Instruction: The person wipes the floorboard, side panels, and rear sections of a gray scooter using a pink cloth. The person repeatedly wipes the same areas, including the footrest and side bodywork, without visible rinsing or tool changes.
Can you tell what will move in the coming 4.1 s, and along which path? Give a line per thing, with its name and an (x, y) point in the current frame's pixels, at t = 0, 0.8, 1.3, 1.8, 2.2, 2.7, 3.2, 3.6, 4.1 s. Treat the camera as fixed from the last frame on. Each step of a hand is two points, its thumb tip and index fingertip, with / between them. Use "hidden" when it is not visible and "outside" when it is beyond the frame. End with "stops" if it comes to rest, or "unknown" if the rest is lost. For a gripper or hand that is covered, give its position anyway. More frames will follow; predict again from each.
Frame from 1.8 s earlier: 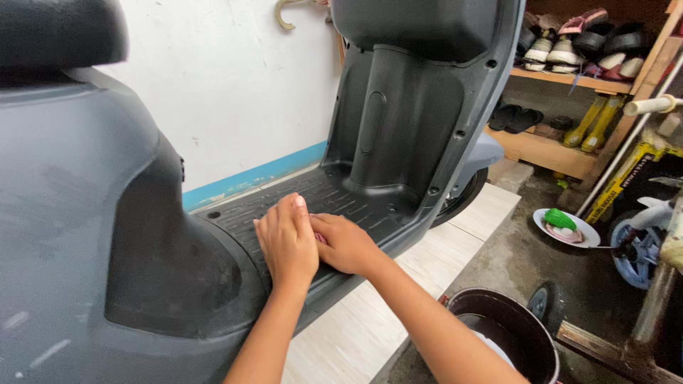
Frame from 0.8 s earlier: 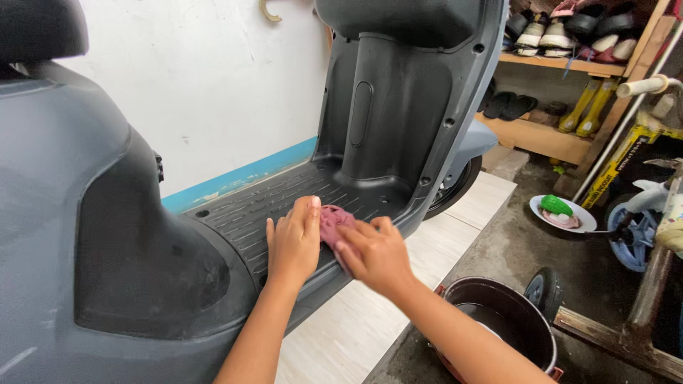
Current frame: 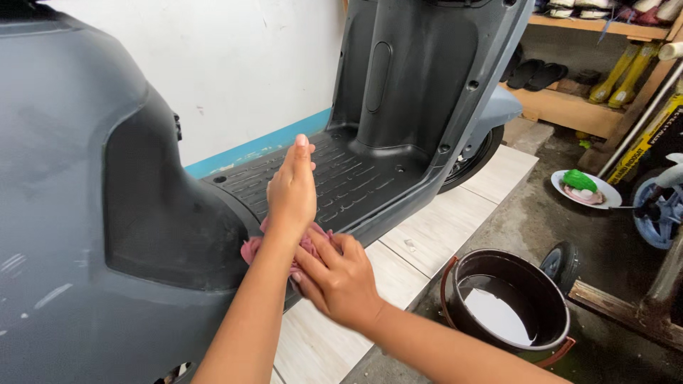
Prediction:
pink cloth: (307, 243) (342, 191) (274, 251) (240, 275) (192, 318) (220, 253) (210, 311) (175, 330) (335, 274)
left hand: (298, 141)/(311, 148) (257, 130)/(272, 142) (222, 116)/(254, 130) (251, 129)/(261, 162) (199, 105)/(238, 140) (38, 96)/(182, 98) (26, 110)/(174, 83) (102, 114)/(217, 93) (331, 156)/(326, 175)
right hand: (297, 274)/(291, 247) (352, 206)/(352, 193) (301, 272)/(289, 256) (239, 297)/(243, 273) (187, 256)/(181, 230) (209, 214)/(208, 191) (229, 318)/(206, 280) (158, 335)/(157, 298) (338, 262)/(321, 247)

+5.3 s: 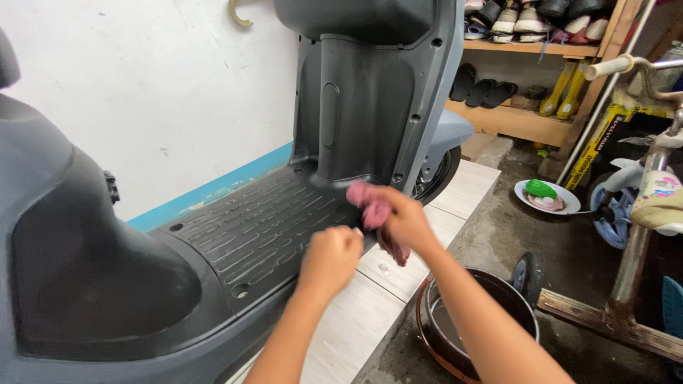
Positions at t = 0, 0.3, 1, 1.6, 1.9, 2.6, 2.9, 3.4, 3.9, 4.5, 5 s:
pink cloth: (377, 215) (408, 212) (433, 163) (422, 95) (413, 156) (407, 188) (417, 140) (446, 105) (419, 166) (447, 55) (417, 165)
left hand: (360, 230)/(355, 244) (397, 245)/(388, 247) (379, 191)/(363, 186) (381, 185)/(373, 187) (376, 188)/(371, 186) (375, 185)/(370, 186) (375, 186)/(370, 185) (375, 184)/(370, 181) (379, 181)/(374, 180) (379, 179)/(373, 179) (373, 182)/(369, 184)
right hand: (382, 212)/(366, 194) (419, 194)/(405, 182) (458, 140)/(445, 135) (405, 127)/(411, 99) (389, 180)/(407, 152) (417, 188)/(430, 172) (430, 137)/(442, 117) (454, 89)/(448, 82) (423, 164)/(436, 148) (425, 69)/(458, 33) (394, 175)/(428, 156)

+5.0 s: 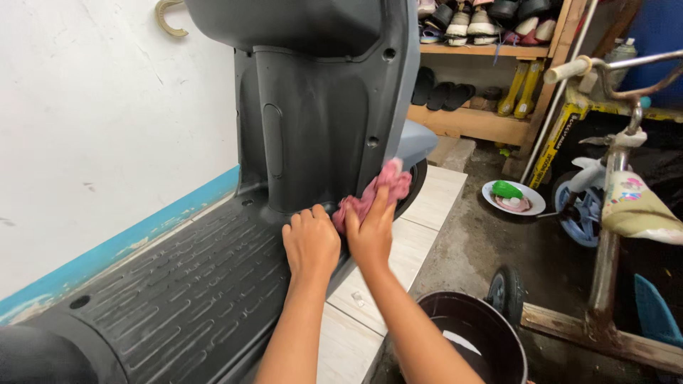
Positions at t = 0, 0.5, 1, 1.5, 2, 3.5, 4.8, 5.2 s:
pink cloth: (374, 194) (364, 217) (349, 265) (307, 285) (324, 286) (321, 293) (271, 382) (313, 331)
left hand: (325, 217)/(320, 219) (297, 284)/(302, 259) (273, 261)/(283, 267) (228, 258)/(264, 258) (202, 256)/(250, 265) (268, 288)/(266, 286) (253, 286)/(261, 289) (219, 326)/(229, 316)
right hand: (348, 207)/(384, 183) (381, 205)/(377, 195) (355, 255)/(364, 248) (296, 282)/(333, 262) (300, 296)/(326, 265) (336, 283)/(334, 274) (295, 352)/(273, 372) (322, 303)/(318, 317)

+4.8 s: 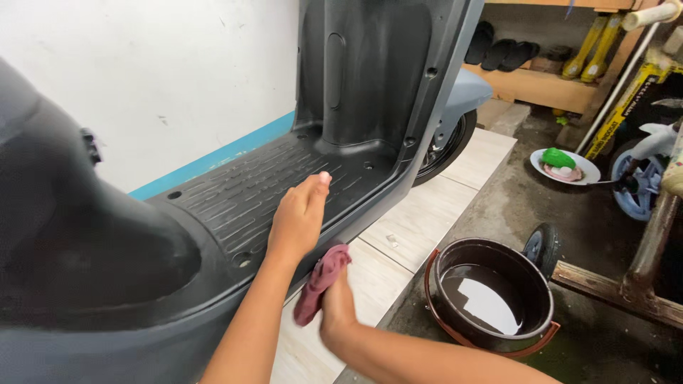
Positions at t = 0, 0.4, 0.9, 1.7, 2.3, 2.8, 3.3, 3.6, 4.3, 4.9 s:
pink cloth: (321, 279) (357, 249) (257, 338) (318, 293) (280, 290) (322, 250) (279, 256) (302, 248) (233, 299) hidden
left hand: (324, 177)/(325, 190) (295, 207)/(300, 205) (293, 211)/(293, 212) (280, 233)/(282, 232) (271, 184)/(266, 191) (306, 198)/(294, 196) (318, 260)/(284, 225) (309, 248)/(251, 212) (248, 352)/(235, 332) unknown
right hand: (343, 259)/(323, 274) (367, 227)/(362, 237) (213, 382)/(230, 349) (336, 264)/(336, 268) (233, 351)/(222, 329) (286, 289)/(276, 261) (251, 295)/(233, 255) (319, 253)/(289, 234) (240, 311)/(219, 268) unknown

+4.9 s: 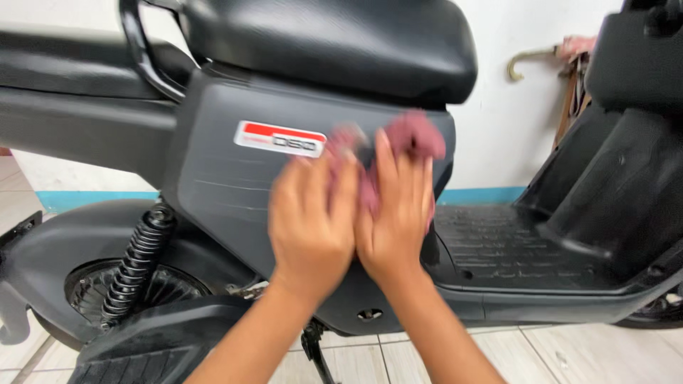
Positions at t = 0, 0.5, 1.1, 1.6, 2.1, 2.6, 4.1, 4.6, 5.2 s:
pink cloth: (376, 165) (342, 152) (327, 138) (227, 162) (201, 148) (275, 240) (388, 291) (394, 217) (431, 272)
left hand: (349, 190)/(346, 159) (311, 176)/(302, 135) (318, 185)/(302, 141) (157, 162)/(171, 159) (73, 141)/(78, 114) (94, 134)/(103, 117) (355, 228)/(357, 197) (374, 243)/(371, 193) (446, 296)/(447, 254)
right hand: (362, 195)/(384, 147) (337, 174)/(361, 114) (330, 170)/(347, 122) (201, 211)/(183, 151) (180, 201)/(159, 135) (265, 275)/(257, 249) (361, 296)/(392, 271) (369, 243)/(389, 211) (410, 298)/(414, 268)

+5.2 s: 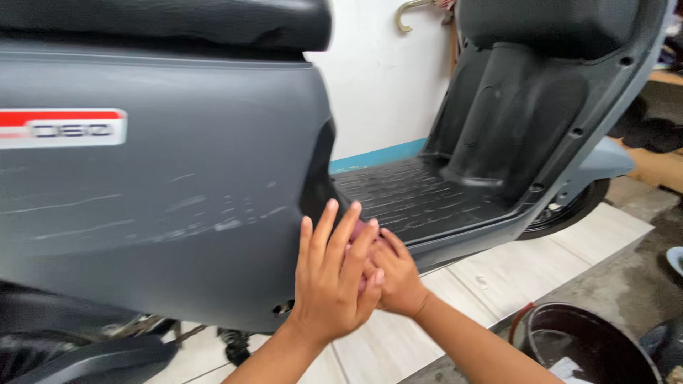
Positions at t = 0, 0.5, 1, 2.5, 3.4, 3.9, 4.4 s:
pink cloth: (365, 243) (459, 208) (410, 216) (416, 182) (360, 173) (396, 171) (475, 187)
left hand: (378, 269)/(370, 223) (419, 237)/(406, 210) (403, 179)/(398, 187) (413, 183)/(396, 181) (405, 178)/(380, 167) (421, 180)/(391, 170) (439, 199)/(418, 182)
right hand: (350, 275)/(346, 243) (456, 206)/(464, 188) (411, 217)/(402, 198) (392, 195)/(394, 175) (363, 185)/(355, 175) (395, 180)/(386, 175) (479, 188)/(482, 186)

